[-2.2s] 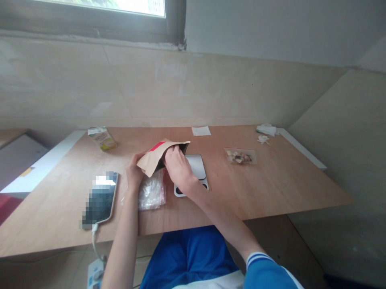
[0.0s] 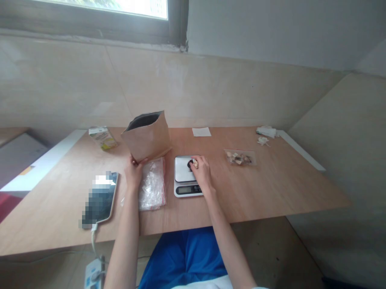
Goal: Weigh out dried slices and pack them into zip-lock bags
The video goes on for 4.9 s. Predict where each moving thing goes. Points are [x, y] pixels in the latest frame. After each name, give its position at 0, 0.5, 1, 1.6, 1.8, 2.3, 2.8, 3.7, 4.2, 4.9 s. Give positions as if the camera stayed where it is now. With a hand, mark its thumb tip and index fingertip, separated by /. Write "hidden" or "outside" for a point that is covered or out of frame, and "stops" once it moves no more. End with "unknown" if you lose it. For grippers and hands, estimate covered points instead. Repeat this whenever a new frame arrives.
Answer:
brown kraft paper pouch with red label: [148, 137] [146, 135] [153, 142] [160, 154] [160, 155] [159, 151] [150, 137] [156, 143] [163, 155] [161, 155]
left hand: [147, 158]/[138, 155] [145, 158]/[139, 156] [147, 160]/[140, 155] [143, 166]/[145, 156] [143, 166]/[145, 156] [143, 165]/[144, 155] [146, 158]/[141, 153] [145, 162]/[142, 156] stops
right hand: [192, 163]/[190, 159] [185, 168]/[190, 162] [167, 147]/[158, 138] [160, 158]/[158, 153] [166, 158]/[162, 157] [166, 153]/[159, 153] [183, 170]/[182, 167] [169, 142]/[160, 140] unknown

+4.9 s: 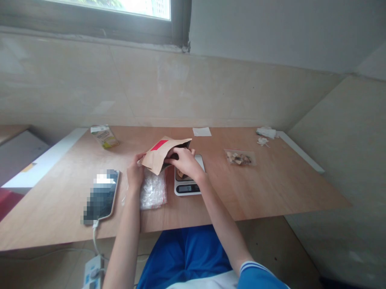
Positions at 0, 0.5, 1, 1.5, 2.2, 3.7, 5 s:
brown kraft paper pouch with red label: [162, 154] [161, 149] [144, 133] stops
curled brown dried peel slice: hidden [187, 146] [196, 158] stops
dark curved dried peel slice: hidden [193, 143] [198, 152] [210, 150] hidden [216, 163] hidden
left hand: [144, 162]/[146, 155] [143, 163]/[145, 154] [142, 157]/[137, 152] [142, 157]/[139, 154] [137, 159]/[127, 152] [138, 159]/[132, 155] [138, 160]/[129, 155]
right hand: [167, 159]/[165, 158] [191, 147]/[191, 147] [196, 153]/[198, 153] [212, 146]/[210, 149] [205, 160]/[198, 156] [197, 156]/[192, 153] [210, 168]/[207, 159]

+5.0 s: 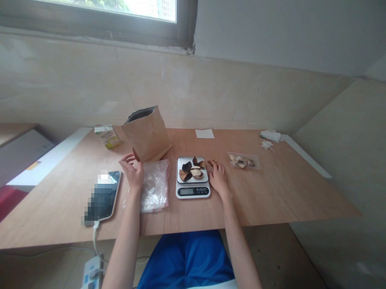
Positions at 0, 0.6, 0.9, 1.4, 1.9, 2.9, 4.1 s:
pale oval dried peel slice: [197, 173] [197, 173] [197, 173] [196, 170] [210, 171] [220, 174] [220, 174]
dark curved dried peel slice: hidden [218, 165] [218, 172] hidden hidden [196, 170] [198, 172]
right hand: [212, 171]/[210, 162] [217, 166]/[215, 161] [225, 159]/[216, 169] [195, 172]/[194, 164] [207, 175]/[208, 171] [202, 169]/[202, 168] [224, 179]/[218, 179]

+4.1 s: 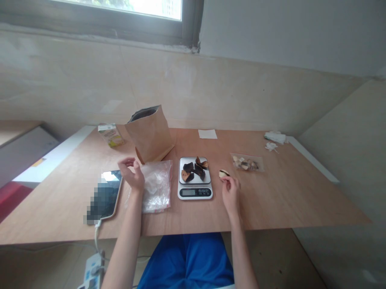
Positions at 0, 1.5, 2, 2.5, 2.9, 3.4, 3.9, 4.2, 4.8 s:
brown kraft paper pouch with red label: [150, 136] [171, 163] [171, 163] [171, 163] [170, 163] [170, 163] [169, 161] [165, 148] [150, 135]
tan and black dried peel slice: hidden hidden hidden hidden hidden hidden [180, 168] [197, 159] [192, 161]
left hand: [136, 161]/[132, 159] [151, 162]/[151, 159] [150, 163]/[150, 159] [150, 163]/[150, 159] [151, 163]/[151, 159] [151, 163]/[150, 159] [151, 163]/[150, 159] [149, 162]/[149, 158] [148, 158]/[136, 155]
right hand: [227, 181]/[221, 180] [172, 172]/[165, 165] [173, 171]/[166, 164] [171, 174]/[159, 167] [168, 181]/[162, 162] [169, 178]/[165, 163] [175, 175]/[177, 165] [191, 166]/[199, 158] [186, 161]/[185, 161]

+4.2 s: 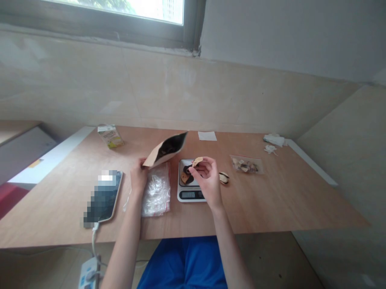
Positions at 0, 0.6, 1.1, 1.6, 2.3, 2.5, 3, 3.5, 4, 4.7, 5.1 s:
brown kraft paper pouch with red label: [165, 150] [150, 136] stops
dark dried peel slice: [187, 170] [187, 170] [187, 170] [187, 170] [187, 170] [187, 170] [187, 170] [187, 170] [189, 169] [213, 169] [214, 170]
tan and black dried peel slice: [197, 161] [192, 163] [189, 164] stops
left hand: [149, 164]/[149, 159] [147, 159]/[136, 156] [121, 164]/[116, 164] [170, 185]/[166, 188] [162, 182]/[159, 188] [163, 184]/[160, 191] [166, 185]/[163, 193] stops
right hand: [191, 168]/[199, 160] [186, 163]/[185, 163] [170, 199]/[163, 201] [177, 227]/[173, 219] [190, 190]/[186, 187] [194, 181]/[189, 172] [186, 174]/[184, 171] [193, 169]/[184, 166] [190, 169]/[186, 171] [215, 163]/[212, 161] [207, 165]/[203, 164]

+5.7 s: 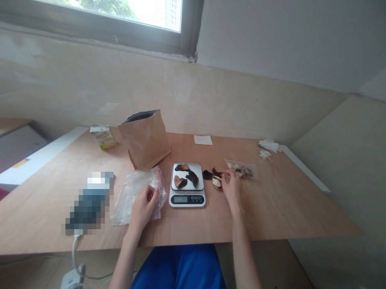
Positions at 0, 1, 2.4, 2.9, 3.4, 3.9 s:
clear zip-lock bag with red seal: [140, 193] [141, 192] [163, 188] [154, 181] [159, 183] [157, 184]
pale oval dried peel slice: [217, 182] [197, 168] stops
left hand: [158, 189]/[154, 197] [158, 190]/[154, 198] [148, 189]/[151, 195] [144, 178]/[148, 186] [147, 179]/[151, 183] [141, 179]/[148, 183]
right hand: [222, 175]/[220, 173] [203, 173]/[203, 166] [187, 187]/[187, 191] [210, 182]/[206, 184] [208, 183]/[204, 183] [197, 188]/[194, 180]

